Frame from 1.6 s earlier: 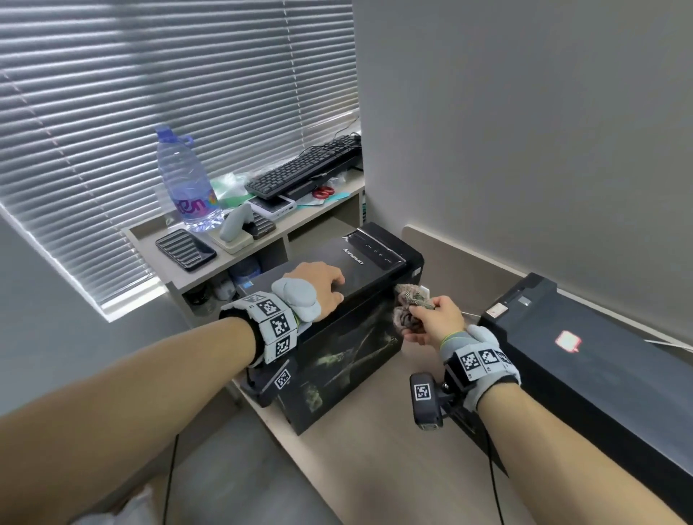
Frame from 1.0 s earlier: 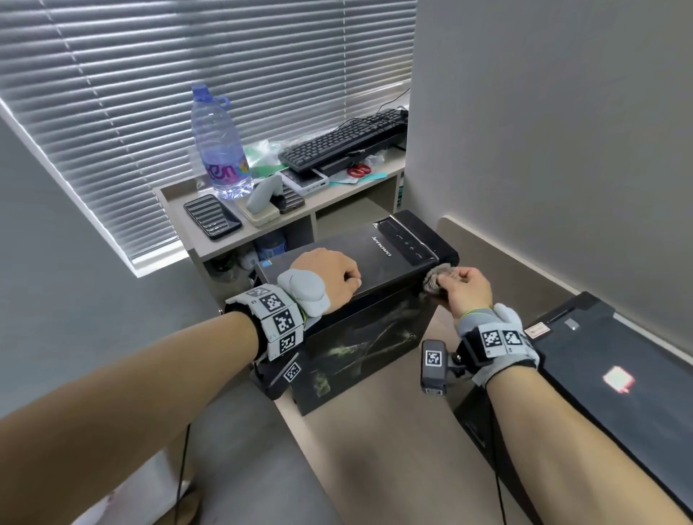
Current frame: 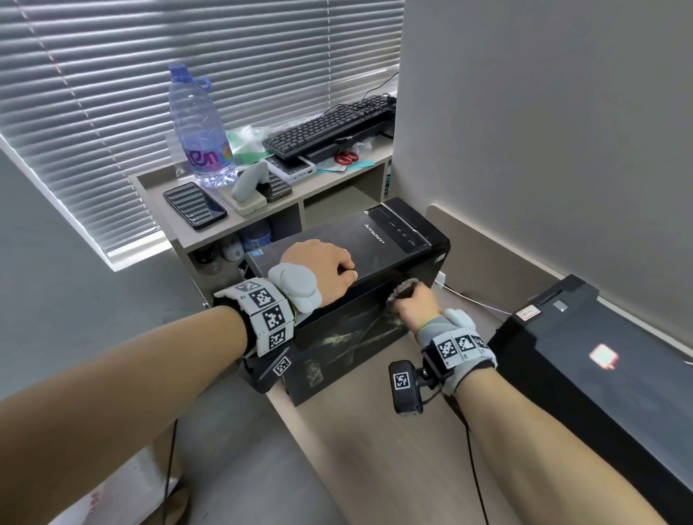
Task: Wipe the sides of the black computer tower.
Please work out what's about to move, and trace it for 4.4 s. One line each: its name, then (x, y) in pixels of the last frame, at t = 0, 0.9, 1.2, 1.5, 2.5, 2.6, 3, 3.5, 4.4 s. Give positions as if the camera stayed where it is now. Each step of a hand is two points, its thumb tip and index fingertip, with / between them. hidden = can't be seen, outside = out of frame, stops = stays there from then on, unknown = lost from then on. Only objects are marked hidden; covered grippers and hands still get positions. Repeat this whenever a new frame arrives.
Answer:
crumpled grey-brown cloth: (401, 293) (396, 297) (360, 322) (351, 324) (291, 369) (288, 362) (283, 364) (288, 368) (299, 386)
left hand: (354, 268)/(353, 267) (341, 277)/(353, 262) (342, 275)/(353, 259) (337, 279)/(341, 267) (308, 288)/(302, 258) (306, 287)/(300, 257) (307, 287)/(300, 259) (307, 288)/(299, 260) (307, 283)/(301, 256)
right hand: (390, 305)/(398, 296) (390, 298)/(402, 292) (353, 322)/(371, 308) (347, 318)/(365, 317) (286, 355)/(297, 366) (286, 348)/(296, 360) (280, 349)/(290, 361) (289, 352)/(299, 365) (294, 378)/(306, 382)

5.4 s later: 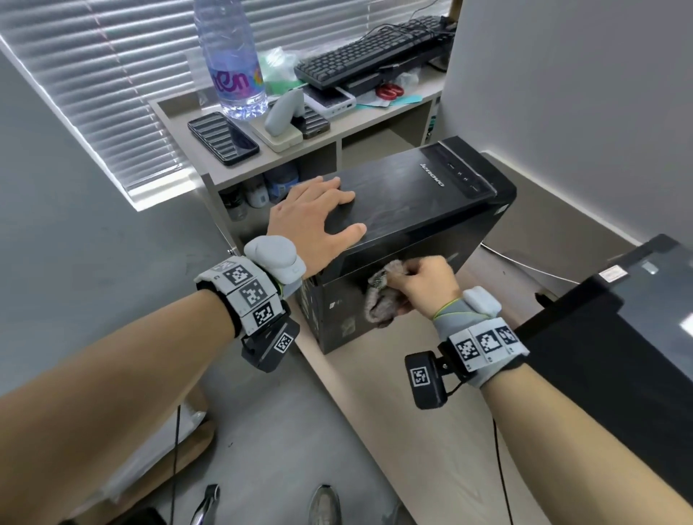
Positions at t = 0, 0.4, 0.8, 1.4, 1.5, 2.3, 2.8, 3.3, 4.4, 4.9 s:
crumpled grey-brown cloth: (382, 294) (368, 309) (343, 344) (350, 329) (353, 320) (334, 342) (347, 339) (341, 352) (320, 358) (321, 355)
right hand: (385, 281)/(392, 287) (371, 296)/(378, 301) (347, 333)/(352, 337) (352, 316)/(356, 323) (358, 305)/(365, 317) (340, 332)/(344, 336) (354, 329)/(354, 328) (347, 343)/(350, 344) (332, 356)/(334, 346) (332, 353)/(332, 354)

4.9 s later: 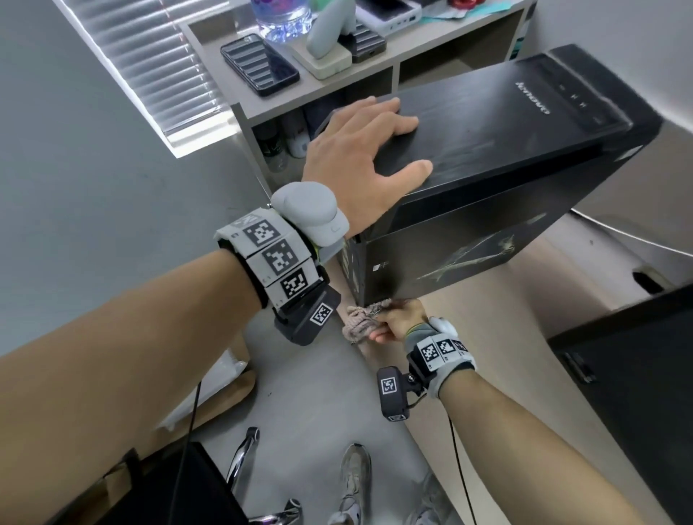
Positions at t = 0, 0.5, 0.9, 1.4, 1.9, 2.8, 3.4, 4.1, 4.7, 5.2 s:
black Lenovo computer tower: (466, 171) (466, 171) (466, 171) (465, 166) (468, 166) (472, 163) (472, 163) (472, 163) (480, 157) (485, 141)
crumpled grey-brown cloth: (363, 322) (431, 293) (407, 289) (432, 257) (449, 259) (405, 276) (427, 271) (391, 260) (508, 240) (523, 227)
left hand: (427, 158)/(416, 121) (431, 153)/(419, 114) (407, 136)/(413, 103) (382, 128)/(424, 112) (458, 139)/(445, 113) (457, 138)/(442, 112) (458, 140)/(442, 113) (434, 135)/(427, 115) (491, 121)/(469, 103) (496, 117)/(467, 105)
right hand: (375, 320)/(376, 321) (440, 287)/(438, 285) (421, 287)/(420, 288) (445, 251)/(448, 259) (456, 247)/(462, 250) (418, 269)/(418, 276) (443, 266)/(443, 269) (404, 247)/(406, 255) (528, 235)/(533, 233) (532, 226)/(546, 215)

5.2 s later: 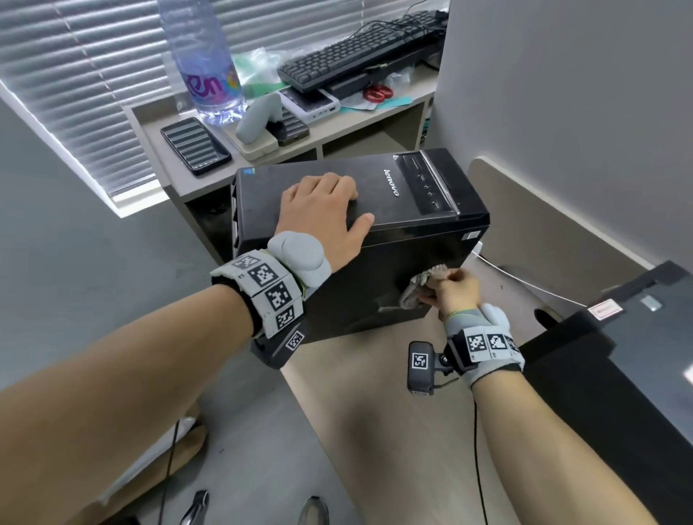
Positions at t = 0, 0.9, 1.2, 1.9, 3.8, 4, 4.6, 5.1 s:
crumpled grey-brown cloth: (421, 287) (441, 283) (414, 312) (376, 321) (344, 334) (361, 334) (330, 339) (336, 334)
right hand: (429, 285)/(437, 278) (447, 287)/(454, 277) (418, 310)/(424, 305) (383, 316)/(387, 310) (356, 332)/(360, 324) (373, 331)/(377, 322) (340, 336)/(339, 339) (346, 333)/(345, 332)

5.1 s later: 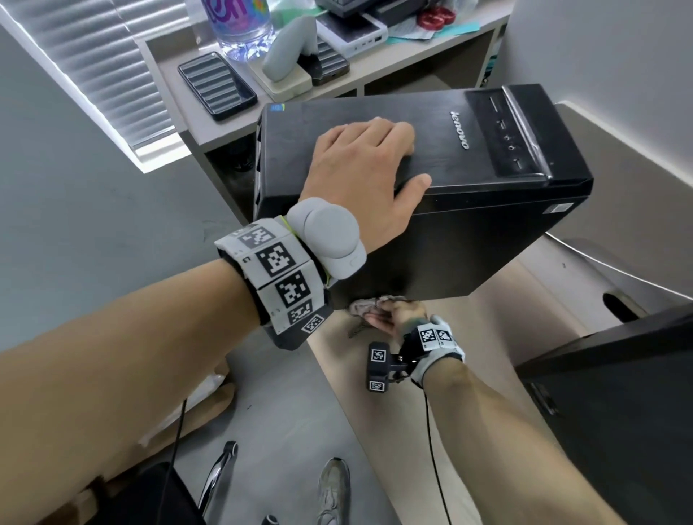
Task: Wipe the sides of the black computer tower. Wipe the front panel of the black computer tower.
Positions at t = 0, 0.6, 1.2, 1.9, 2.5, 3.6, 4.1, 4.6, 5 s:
black Lenovo computer tower: (415, 193) (415, 193) (415, 193) (415, 193) (415, 193) (415, 193) (415, 193) (415, 193) (384, 218)
crumpled grey-brown cloth: (368, 308) (374, 301) (449, 291) (420, 290) (415, 238) (416, 298) (453, 280) (588, 169) (568, 148)
left hand: (425, 176)/(404, 159) (423, 173)/(401, 154) (424, 173)/(401, 154) (420, 174)/(399, 156) (384, 159)/(403, 138) (377, 165)/(399, 147) (378, 167)/(396, 149) (386, 162)/(407, 143) (328, 177)/(298, 139)
right hand: (380, 307)/(379, 307) (380, 297)/(381, 304) (451, 290)/(454, 285) (424, 290)/(438, 286) (416, 227)/(437, 230) (427, 299)/(426, 291) (465, 279)/(471, 267) (592, 176)/(597, 146) (552, 162)/(585, 146)

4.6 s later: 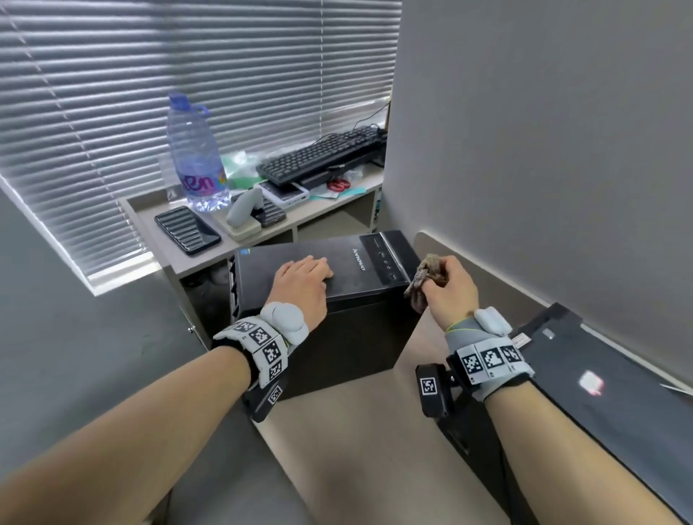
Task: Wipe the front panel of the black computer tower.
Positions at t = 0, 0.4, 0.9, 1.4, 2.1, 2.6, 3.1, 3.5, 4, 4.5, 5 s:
black Lenovo computer tower: (328, 308) (323, 316) (320, 326) (306, 339) (323, 332) (356, 332) stops
crumpled grey-brown cloth: (424, 279) (415, 269) (409, 304) (409, 318) (419, 309) (426, 337) (400, 322) (429, 360) (407, 383) (429, 368) (431, 377)
left hand: (320, 282)/(331, 270) (286, 294)/(265, 272) (292, 295)/(255, 274) (273, 295)/(250, 275) (332, 309)/(260, 322) (345, 308)/(305, 306) (342, 321)/(330, 291) (339, 330)/(329, 300) (364, 348)/(353, 317) (364, 348)/(353, 319) (385, 358)/(355, 321)
right hand: (427, 283)/(425, 269) (408, 276)/(423, 267) (414, 308)/(418, 308) (415, 316)/(412, 300) (416, 303)/(428, 305) (429, 336)/(437, 331) (408, 345)/(401, 334) (432, 351)/(439, 349) (398, 400)/(420, 381) (430, 367)/(447, 365) (425, 373)/(444, 368)

